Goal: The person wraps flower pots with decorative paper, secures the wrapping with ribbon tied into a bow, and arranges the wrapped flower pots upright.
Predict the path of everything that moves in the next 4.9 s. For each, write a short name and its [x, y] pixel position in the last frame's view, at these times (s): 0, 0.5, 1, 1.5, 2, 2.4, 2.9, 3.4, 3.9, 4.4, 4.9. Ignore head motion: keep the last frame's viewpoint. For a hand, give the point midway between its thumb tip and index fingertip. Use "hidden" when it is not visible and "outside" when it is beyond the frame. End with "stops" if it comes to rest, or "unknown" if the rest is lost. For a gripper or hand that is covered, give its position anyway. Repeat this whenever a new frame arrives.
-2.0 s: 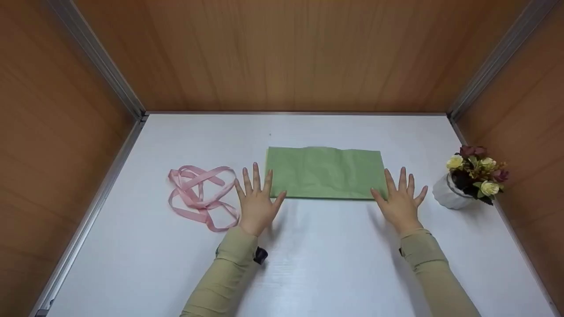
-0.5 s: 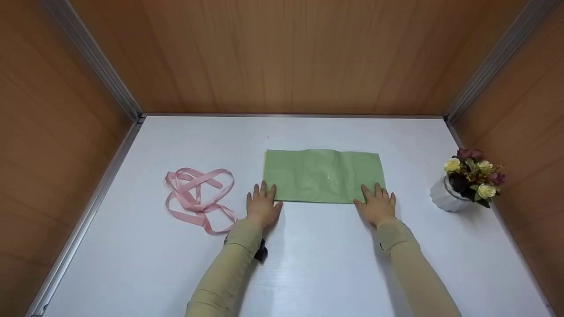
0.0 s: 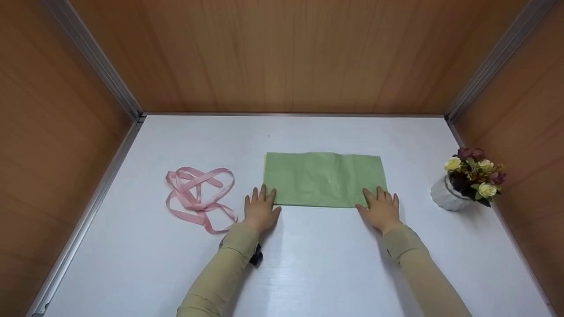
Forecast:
green and tan wrapping paper: [324, 180] [326, 187] [327, 193] stops
right hand: [357, 197] [359, 206] [361, 213] [363, 208] [387, 191] [381, 188] stops

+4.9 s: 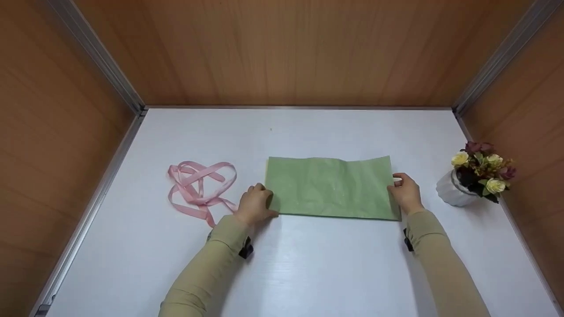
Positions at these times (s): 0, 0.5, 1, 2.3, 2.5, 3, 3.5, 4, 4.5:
green and tan wrapping paper: [331, 188] [330, 187] [331, 185] [328, 195] [328, 193] [331, 194] [344, 196] [358, 199] [374, 203]
left hand: [271, 207] [269, 202] [276, 195] [292, 195] [296, 200] [305, 211] [316, 213] [331, 216] [346, 220]
right hand: [388, 182] [376, 186] [365, 201] [329, 227] [323, 225] [332, 205] [346, 205] [362, 209] [376, 214]

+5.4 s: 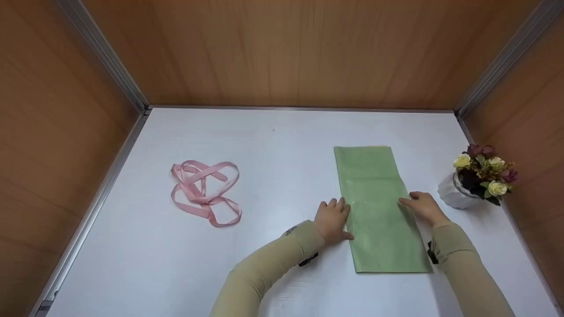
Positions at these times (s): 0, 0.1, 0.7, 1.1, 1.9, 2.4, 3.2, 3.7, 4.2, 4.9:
green and tan wrapping paper: [377, 204] [377, 204] [377, 205] [378, 205] [373, 202] [368, 201] [354, 203] [340, 205] stops
left hand: [348, 221] [348, 221] [349, 221] [348, 220] [349, 184] [355, 177] [333, 178] [307, 180] [279, 190] [268, 201]
right hand: [400, 196] [400, 197] [402, 203] [403, 197] [386, 180] [358, 179] [353, 184] [378, 205] stops

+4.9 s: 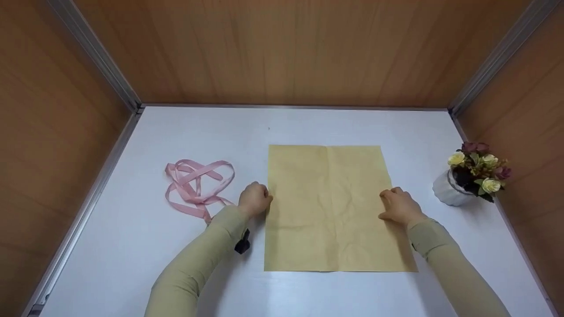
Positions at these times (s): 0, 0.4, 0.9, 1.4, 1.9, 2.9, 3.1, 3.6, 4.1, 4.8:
white pot of flowers: [469, 177] [469, 177] [469, 177] [469, 177] [469, 177] [468, 177] [468, 176] [465, 174] [431, 158] [363, 167]
left hand: [264, 200] [265, 200] [282, 203] [282, 209] stops
right hand: [376, 206] [376, 207] [376, 207] [377, 205] [413, 182] [459, 182] [458, 179] [456, 179] [421, 163] [359, 170]

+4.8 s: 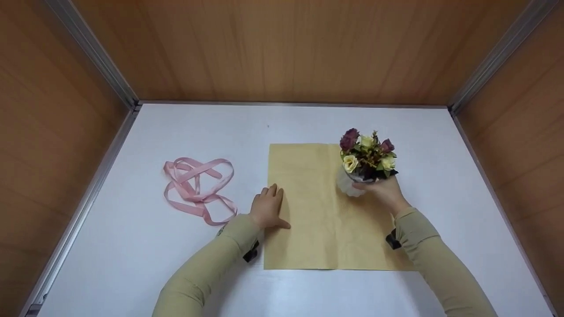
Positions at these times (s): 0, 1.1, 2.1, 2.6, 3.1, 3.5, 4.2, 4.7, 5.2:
white pot of flowers: [364, 166] [340, 179] [339, 180] [339, 180] [339, 180] [340, 180] [341, 179] [342, 179] [355, 169]
right hand: [360, 168] [337, 183] [351, 209] [333, 222] [315, 203] [313, 199] [321, 188] [320, 185] [335, 169]

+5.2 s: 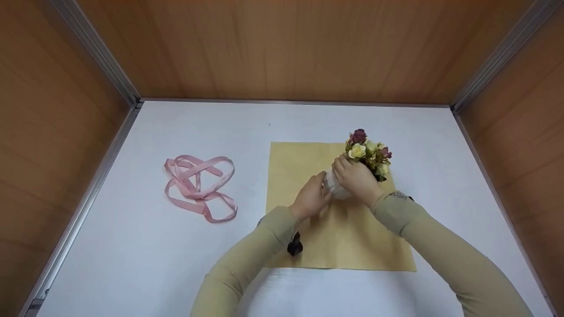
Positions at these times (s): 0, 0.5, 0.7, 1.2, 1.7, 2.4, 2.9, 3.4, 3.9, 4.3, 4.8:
white pot of flowers: [356, 167] [375, 175] [378, 179] [386, 185] stops
left hand: [324, 182] [343, 182] [346, 183] [356, 189] [361, 191] [358, 193] [328, 186] [283, 176] [262, 180] [268, 184] [269, 182]
right hand: [336, 168] [360, 179] [365, 182] [374, 187] [377, 189] [369, 170] stops

